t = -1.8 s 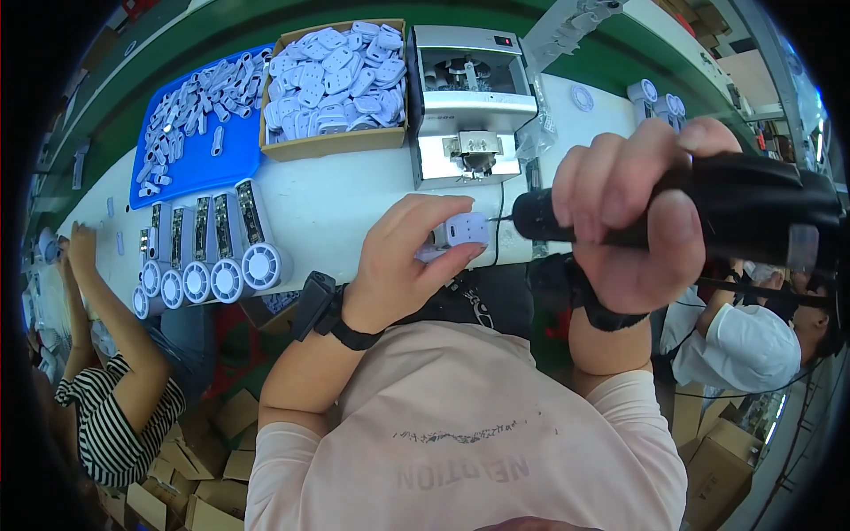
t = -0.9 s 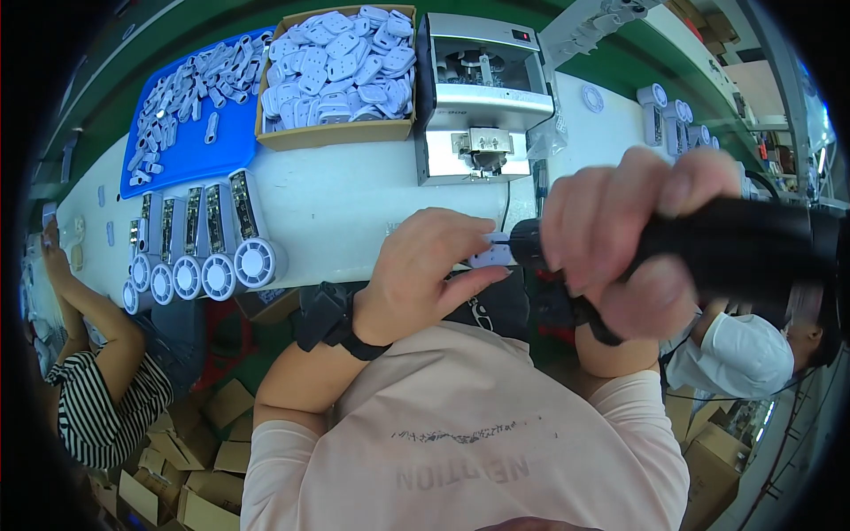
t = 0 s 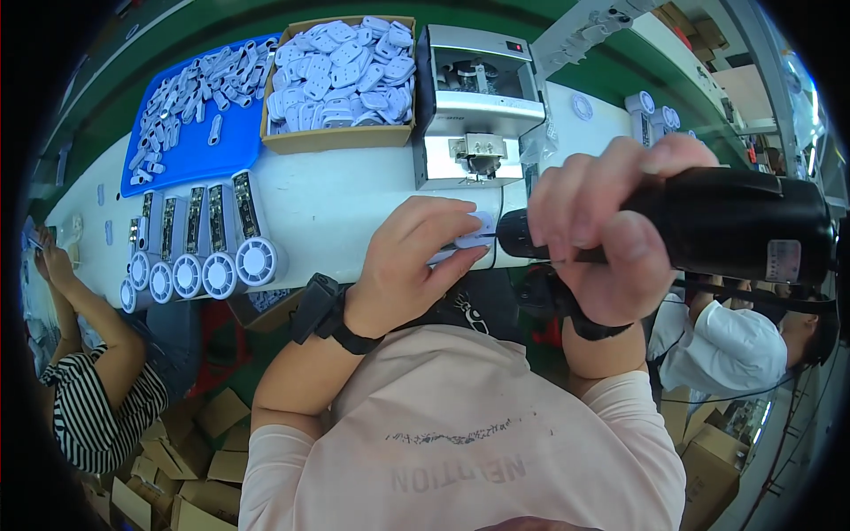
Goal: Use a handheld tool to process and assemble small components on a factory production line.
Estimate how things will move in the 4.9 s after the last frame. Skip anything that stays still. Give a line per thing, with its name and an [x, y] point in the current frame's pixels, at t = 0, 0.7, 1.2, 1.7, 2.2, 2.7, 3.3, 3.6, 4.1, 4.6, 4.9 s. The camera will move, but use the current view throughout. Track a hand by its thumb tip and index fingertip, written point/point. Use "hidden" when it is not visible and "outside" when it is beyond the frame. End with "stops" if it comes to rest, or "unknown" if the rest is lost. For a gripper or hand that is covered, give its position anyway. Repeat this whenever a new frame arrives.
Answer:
black corded electric screwdriver: [684, 223] [648, 239] [331, 143] [638, 213] [666, 245] [696, 229] [685, 217] [698, 249] [536, 221] stops
lavender handheld fan body: [467, 234] [473, 234] [302, 328] [298, 238] [299, 231] stops
lavender handheld fan body: hidden hidden hidden hidden hidden hidden [665, 188] [656, 221] [481, 227] [489, 232] [491, 235]
left hand: [475, 250]/[476, 225] [476, 259]/[481, 232] [300, 308]/[273, 290] [319, 158]/[300, 147] [466, 255]/[463, 241] [338, 115]/[330, 109] [358, 72]/[354, 69] [406, 59]/[404, 46] [366, 101]/[362, 83] [478, 235]/[499, 205] [480, 247]/[507, 218]
right hand: [646, 238]/[671, 142] [616, 252]/[645, 164] [294, 162]/[312, 119] [626, 195]/[639, 148] [639, 239]/[651, 200] [682, 214]/[684, 213] [668, 215]/[683, 216] [681, 234]/[698, 229] [510, 246]/[521, 207] [491, 251]/[500, 201] [488, 256]/[498, 206]

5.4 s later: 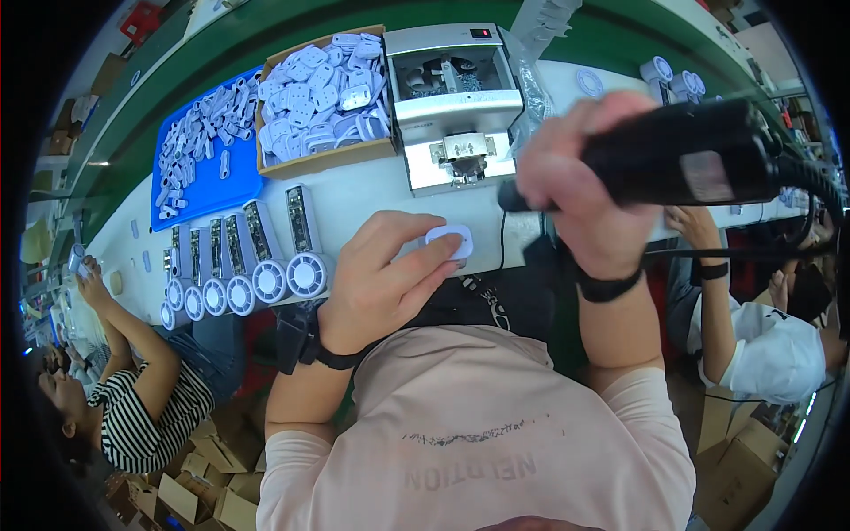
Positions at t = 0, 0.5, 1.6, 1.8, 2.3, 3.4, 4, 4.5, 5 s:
black corded electric screwdriver: [644, 162] [559, 149] [621, 161] [533, 86] [666, 300] [651, 216] [674, 204] [652, 247] [685, 241]
lavender handheld fan body: [438, 247] [441, 266] [458, 265] [460, 269] [456, 259] [461, 261] [457, 252] [463, 242] [470, 234]
flat lavender end cap: [450, 240] [458, 257] [467, 259] [469, 263] [466, 253] [470, 254] [465, 247] [470, 237] [478, 230]
left hand: [451, 266]/[460, 238] [466, 270]/[460, 234] [483, 283]/[469, 245] [478, 285]/[462, 246] [474, 270]/[468, 238] [478, 272]/[469, 237] [471, 260]/[474, 230] [476, 257]/[481, 230] [479, 258]/[477, 225]
right hand: [539, 183]/[578, 111] [487, 155]/[511, 105] [560, 183]/[607, 86] [463, 95]/[495, 56] [622, 325]/[688, 168] [542, 253]/[600, 130] [579, 181]/[625, 99] [535, 237]/[613, 139] [623, 228]/[669, 170]

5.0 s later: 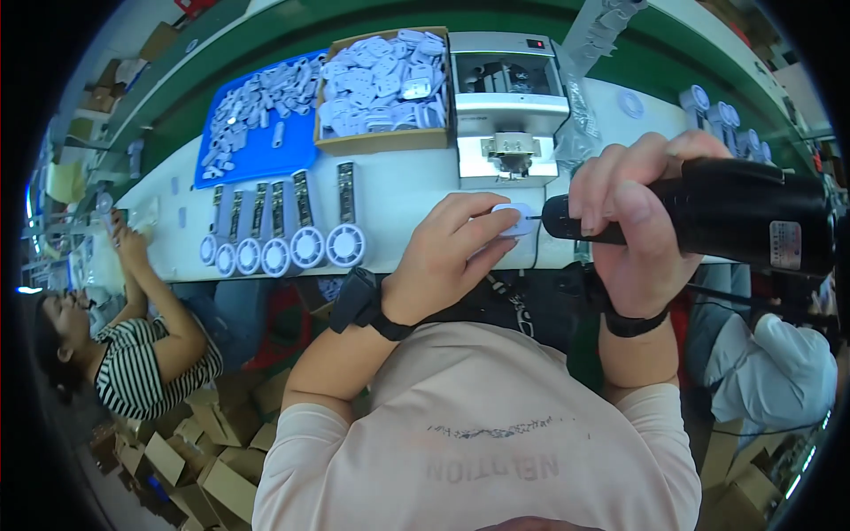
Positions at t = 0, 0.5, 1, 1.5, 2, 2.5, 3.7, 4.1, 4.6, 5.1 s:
black corded electric screwdriver: [697, 212] [728, 222] [723, 253] [752, 252] [583, 219] [544, 228] [553, 99] [675, 196] [643, 189] [625, 114]
lavender handheld fan body: [505, 223] [361, 223] [384, 212] stops
lavender handheld fan body: hidden [701, 199] [701, 202] [712, 218] [507, 249] [493, 246] [495, 246] [489, 243] [505, 251] [495, 256]
flat lavender end cap: [513, 219] [479, 161] [448, 113] [422, 77] [505, 221] [491, 232] [504, 236] [501, 230] [513, 241] [510, 246]
left hand: [511, 247]/[512, 212] [369, 172]/[351, 155] [398, 108]/[394, 87] [399, 90]/[411, 68] [494, 232]/[516, 201] [514, 254]/[506, 218] [507, 257]/[509, 229] [508, 248]/[507, 214] [521, 257]/[520, 225] [517, 272]/[508, 230]
right hand: [643, 199]/[681, 149] [706, 225]/[715, 223] [706, 243]/[717, 245] [727, 229]/[744, 227] [535, 257]/[547, 211] [513, 263]/[523, 211] [491, 125]/[512, 86] [639, 195]/[668, 77] [520, 216]/[576, 132] [537, 113]/[578, 66]

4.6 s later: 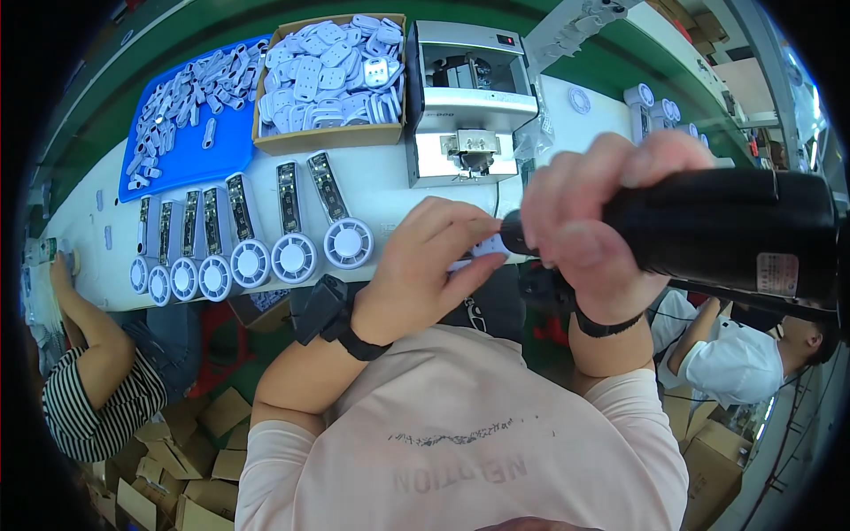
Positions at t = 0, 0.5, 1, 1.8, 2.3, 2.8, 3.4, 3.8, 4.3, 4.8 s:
black corded electric screwdriver: [684, 228] [631, 134] [693, 218] [685, 254] [680, 176] [599, 120] [679, 192] [699, 224] [698, 242] [596, 174]
lavender handheld fan body: [471, 254] [463, 259] [469, 252] [475, 244] [473, 258] [466, 252] [468, 252] [471, 250] [497, 253] [462, 222]
flat lavender end cap: [487, 246] [484, 251] [483, 244] [488, 239] [489, 251] [480, 245] [483, 244] [485, 241] [507, 246] hidden
left hand: [495, 260]/[496, 229] [490, 276]/[486, 235] [482, 268]/[484, 234] [494, 266]/[493, 245] [494, 275]/[494, 240] [485, 271]/[483, 235] [483, 266]/[484, 232] [488, 260]/[489, 231] [506, 263]/[518, 230] [458, 248]/[485, 202]
right hand: [554, 239]/[627, 165] [544, 122]/[588, 79] [641, 190]/[673, 131] [603, 267]/[663, 177] [578, 156]/[631, 100] [504, 114]/[541, 81] [601, 169]/[637, 113] [623, 214]/[671, 143] [619, 229]/[666, 187] [605, 149]/[594, 152]

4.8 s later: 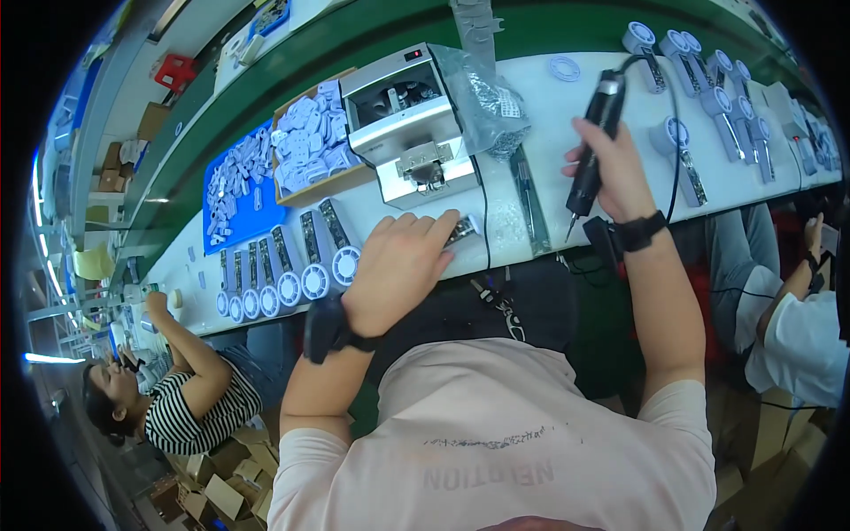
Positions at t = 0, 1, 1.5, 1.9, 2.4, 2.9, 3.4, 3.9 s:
lavender handheld fan body: [452, 234] [417, 253] [417, 253] [417, 253] [428, 257] [442, 249] stops
small oblong lavender switch cover: hidden hidden [287, 212] [439, 281] [436, 250] [450, 247] stops
left hand: [455, 258]/[465, 210] [242, 195]/[237, 191] [280, 229]/[289, 211] [411, 302]/[406, 275] [431, 271]/[428, 241] [438, 267]/[436, 246] [432, 269]/[432, 249] [430, 269]/[431, 246]
right hand: [588, 114]/[589, 122] [593, 237]/[596, 234] [479, 270]/[470, 248] [466, 290]/[450, 277] [462, 256]/[451, 241] [466, 255]/[473, 240] [465, 257]/[475, 243] [475, 253]/[476, 244]

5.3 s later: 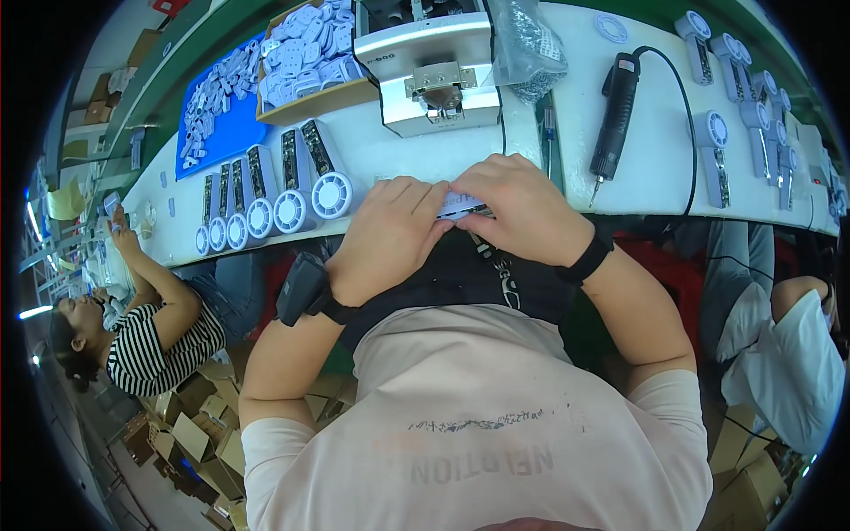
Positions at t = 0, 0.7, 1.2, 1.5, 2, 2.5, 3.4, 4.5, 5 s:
lavender handheld fan body: [325, 174] [325, 174] [325, 174] [326, 178] [336, 219] [413, 185] [417, 192] [428, 194] [437, 202]
lavender handheld fan body: [452, 208] [456, 204] [163, 211] [193, 211] [183, 225] stops
small oblong lavender switch cover: hidden hidden hidden hidden hidden [242, 134] [440, 197] [450, 198] [452, 195]
left hand: [450, 226]/[449, 188] [450, 227]/[454, 190] [182, 222]/[168, 203] [203, 215]/[195, 208] [233, 117]/[229, 120] [245, 147]/[240, 121] [431, 216]/[432, 182] [433, 213]/[436, 190] [430, 221]/[435, 197]
right hand: [474, 221]/[462, 192] [478, 219]/[467, 183] [434, 195]/[385, 168] [382, 174]/[346, 174] [373, 197]/[353, 195] [450, 205]/[432, 167] [461, 208]/[460, 196] [473, 216]/[488, 198] [465, 223]/[463, 189]

